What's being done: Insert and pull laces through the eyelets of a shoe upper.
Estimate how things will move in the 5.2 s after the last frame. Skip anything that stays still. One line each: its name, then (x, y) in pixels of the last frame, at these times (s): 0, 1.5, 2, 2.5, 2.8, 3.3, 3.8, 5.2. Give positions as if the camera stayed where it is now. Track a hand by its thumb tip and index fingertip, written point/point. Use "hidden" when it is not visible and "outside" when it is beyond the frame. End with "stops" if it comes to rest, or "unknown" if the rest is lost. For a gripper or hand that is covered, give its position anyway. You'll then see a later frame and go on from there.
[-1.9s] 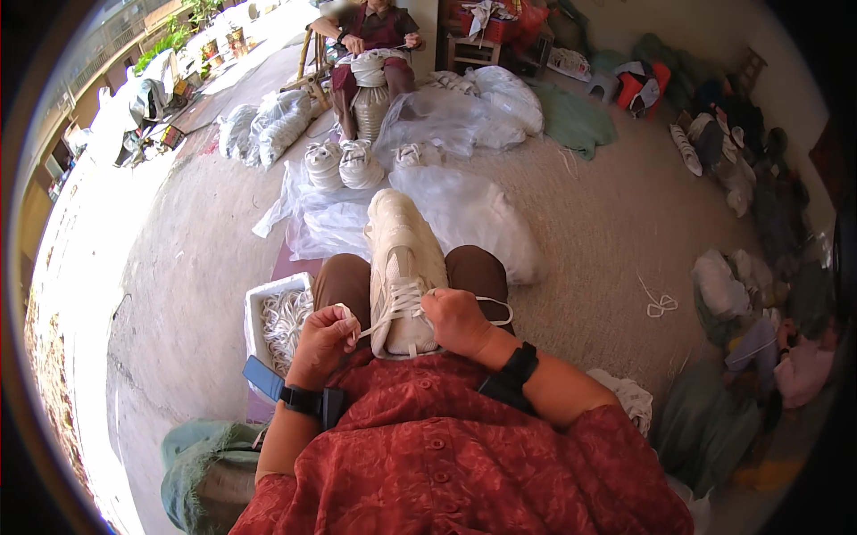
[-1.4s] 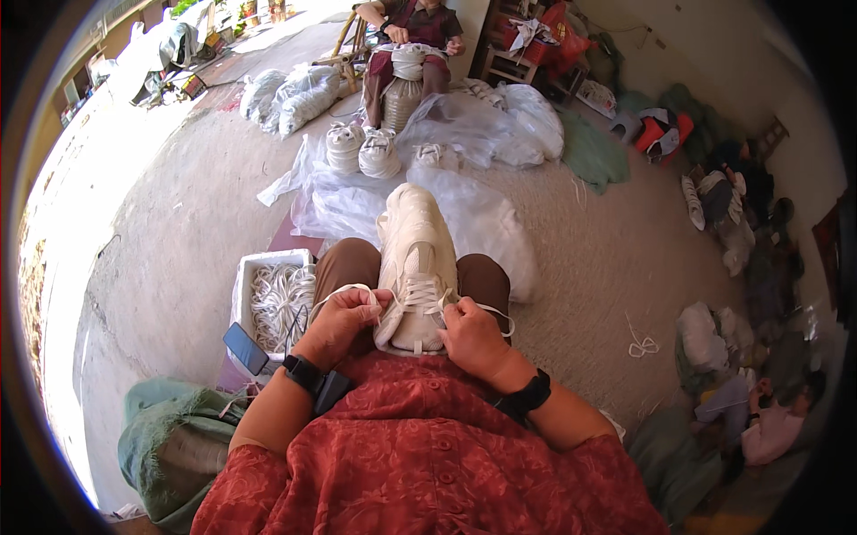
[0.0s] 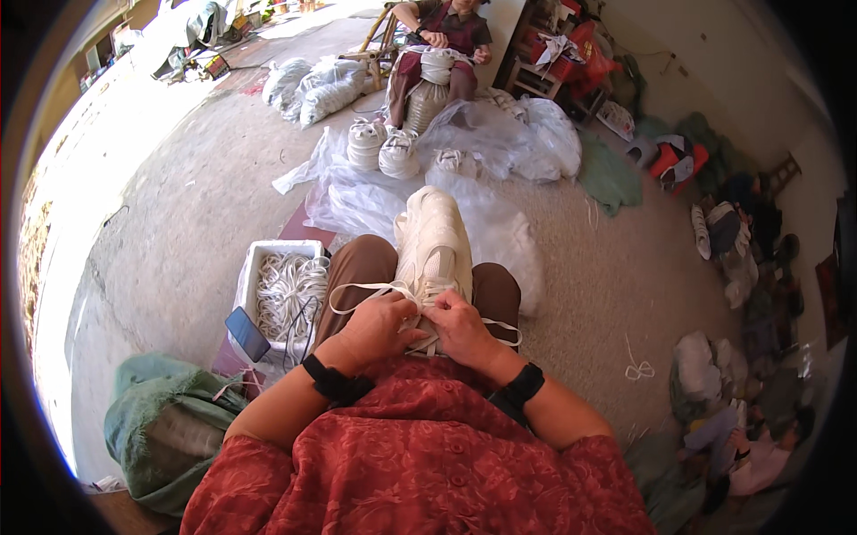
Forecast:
cream shoe upper: (434, 274) (438, 290) (438, 286) (438, 289) (446, 287) (443, 289) stops
flat white shoelace: (418, 293) (433, 313) (434, 308) (433, 313) (442, 319) (439, 320) (430, 317) (434, 305)
left hand: (419, 322)/(412, 315) (353, 303)/(348, 299) (398, 295)/(397, 304) (396, 313)/(392, 310) (288, 279)/(281, 277) (257, 302)/(259, 298) (209, 318)/(210, 317) (364, 298)/(361, 304)
right hand: (433, 321)/(426, 315) (492, 336)/(493, 324) (475, 304)/(471, 304) (477, 336)/(478, 328) (619, 343)/(626, 339) (609, 364)/(609, 367) (626, 378)/(626, 382) (457, 322)/(465, 323)

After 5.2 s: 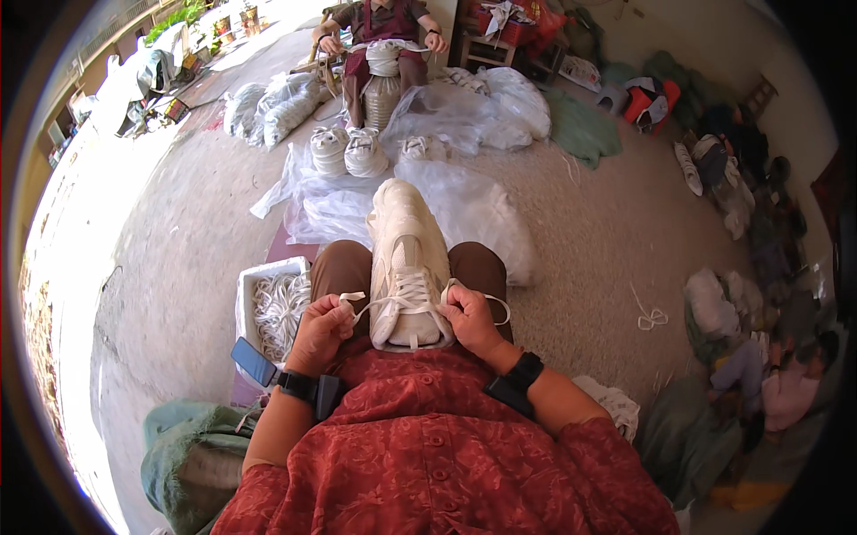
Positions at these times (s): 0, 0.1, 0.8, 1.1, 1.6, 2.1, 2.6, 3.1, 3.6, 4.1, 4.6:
cream shoe upper: (410, 278) (407, 277) (408, 277) (402, 272) (403, 260) (406, 254) (407, 250) (412, 259) (413, 259) (405, 263) (408, 276)
flat white shoelace: (410, 297) (409, 296) (419, 298) (411, 294) (408, 293) (413, 281) (414, 279) (420, 293) (426, 284) (419, 295) (414, 306)
left hand: (339, 305)/(339, 311) (351, 311)/(350, 316) (392, 309)/(388, 313) (397, 311)/(393, 317) (403, 335)/(400, 321) (396, 316)/(395, 316) (394, 297)/(393, 295) (402, 337)/(406, 305) (417, 322)/(423, 314) (435, 332)/(431, 326) (246, 353)/(244, 350)
right hand: (438, 309)/(447, 308) (437, 305)/(446, 307) (453, 315)/(456, 312) (430, 325)/(429, 321) (416, 324)/(420, 322) (405, 320)/(410, 312) (398, 319)/(404, 311) (411, 332)/(416, 326) (513, 355)/(511, 357) (499, 335)/(494, 327) (606, 319)/(603, 317)

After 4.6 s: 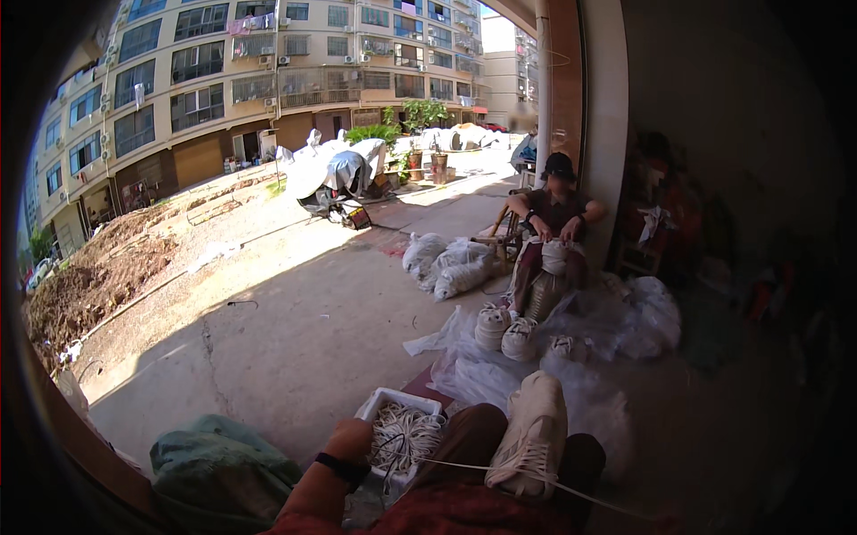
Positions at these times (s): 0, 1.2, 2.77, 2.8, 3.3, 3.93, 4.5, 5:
left hand: (366, 442)/(365, 439) (513, 466)/(503, 464) (449, 455)/(451, 453) (441, 452)/(444, 450) (396, 453)/(394, 452) (502, 478)/(503, 477) (517, 500)/(517, 497) (522, 492)/(517, 487)
right hand: (671, 510)/(669, 508) (550, 479)/(549, 474) (614, 494)/(612, 496) (622, 495)/(621, 497) (650, 501)/(649, 504) (557, 475)/(555, 474) (552, 481)/(551, 477) (553, 474)/(551, 476)

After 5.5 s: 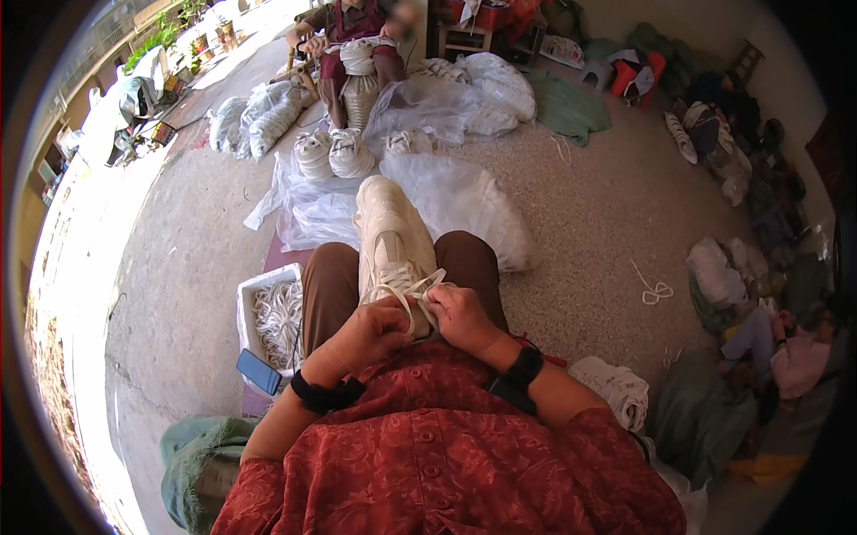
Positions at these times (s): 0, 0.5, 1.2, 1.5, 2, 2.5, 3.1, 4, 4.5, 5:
cream shoe upper: (398, 267) (397, 265) (400, 269) (399, 270) (402, 266) (402, 264) (402, 262) (450, 262) (543, 285) (537, 259)
flat white shoelace: (404, 286) (406, 288) (408, 294) (395, 289) (399, 288) (402, 286) (403, 279) (444, 250) hidden hidden
left hand: (407, 339)/(402, 338) (422, 323)/(416, 324) (397, 363)/(385, 364) (348, 308)/(350, 309) (376, 317)/(375, 323) (383, 316)/(379, 320) (380, 313)/(378, 308) (363, 294)/(360, 291) (386, 331)/(394, 299) (383, 299)/(389, 263)
right hand: (429, 300)/(434, 300) (429, 318)/(438, 318) (438, 311)/(444, 313) (411, 329)/(411, 326) (405, 327)/(397, 322) (403, 325)/(405, 323) (394, 315)/(400, 316) (471, 309)/(466, 286) (572, 288)/(564, 280) (562, 262)/(556, 256)

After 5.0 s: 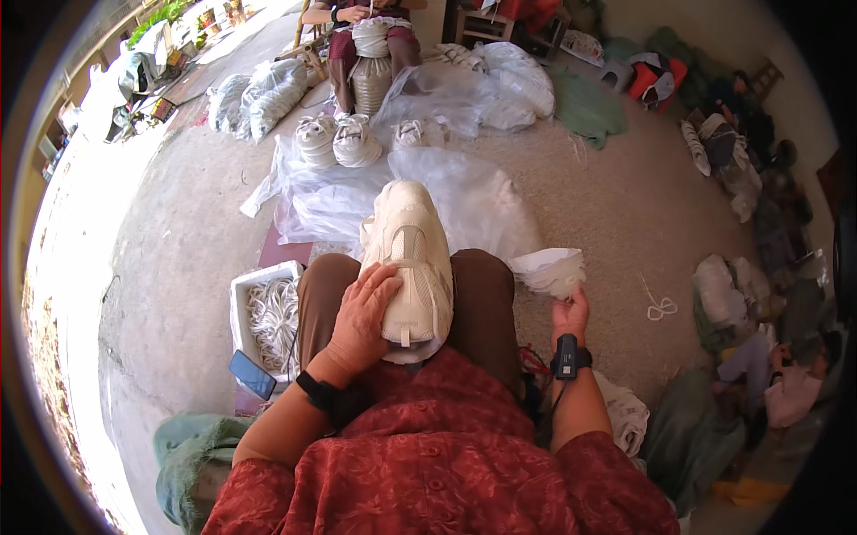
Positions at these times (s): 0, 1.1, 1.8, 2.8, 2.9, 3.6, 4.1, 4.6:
cream shoe upper: (550, 272) (547, 297) (458, 233) stops
flat white shoelace: hidden hidden hidden hidden hidden (294, 343) (286, 357) (280, 327)
left hand: (390, 322)/(399, 284) (403, 338)/(397, 294) (279, 312)/(280, 306) (294, 338)/(293, 337) (292, 340)/(292, 340) (303, 346)/(300, 349) (291, 363)/(288, 365) (270, 322)/(270, 328)
right hand: (578, 280)/(571, 272) (554, 306)/(549, 296) (566, 325)/(565, 320) (556, 318)/(545, 315) (554, 316)/(542, 316) (545, 309)/(534, 307) (537, 301)/(533, 302) (292, 370)/(261, 306)

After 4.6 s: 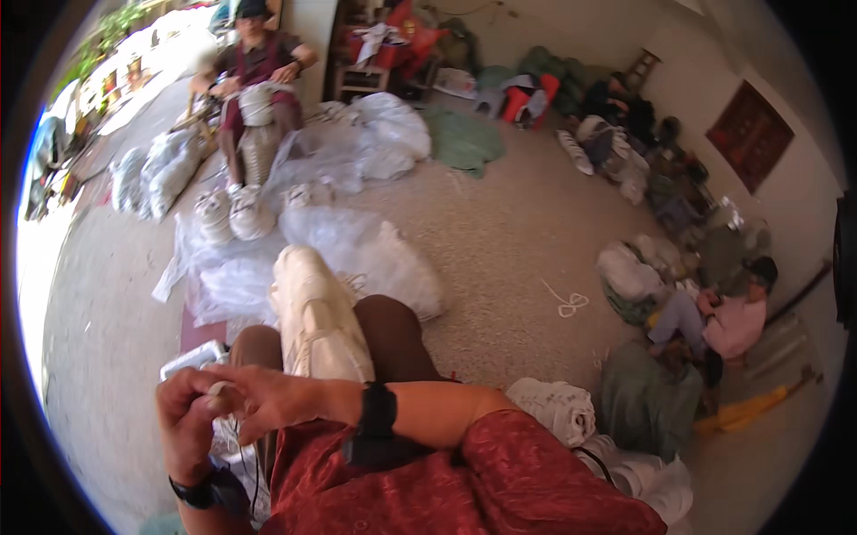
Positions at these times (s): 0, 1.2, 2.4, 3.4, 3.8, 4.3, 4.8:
flat white shoelace: (225, 399) (316, 362) (334, 352) (305, 386) (308, 388) (309, 398) (303, 402)
left hand: (216, 394)/(217, 400) (159, 429)/(166, 439) (330, 342)/(346, 348) (305, 352)/(304, 362) (311, 352)/(304, 360) (316, 349)/(308, 350) (315, 345)/(312, 343)
right hand: (245, 437)/(203, 382) (423, 307)/(429, 305) (343, 399)/(339, 398) (329, 340)/(339, 338) (334, 344)/(340, 339) stops

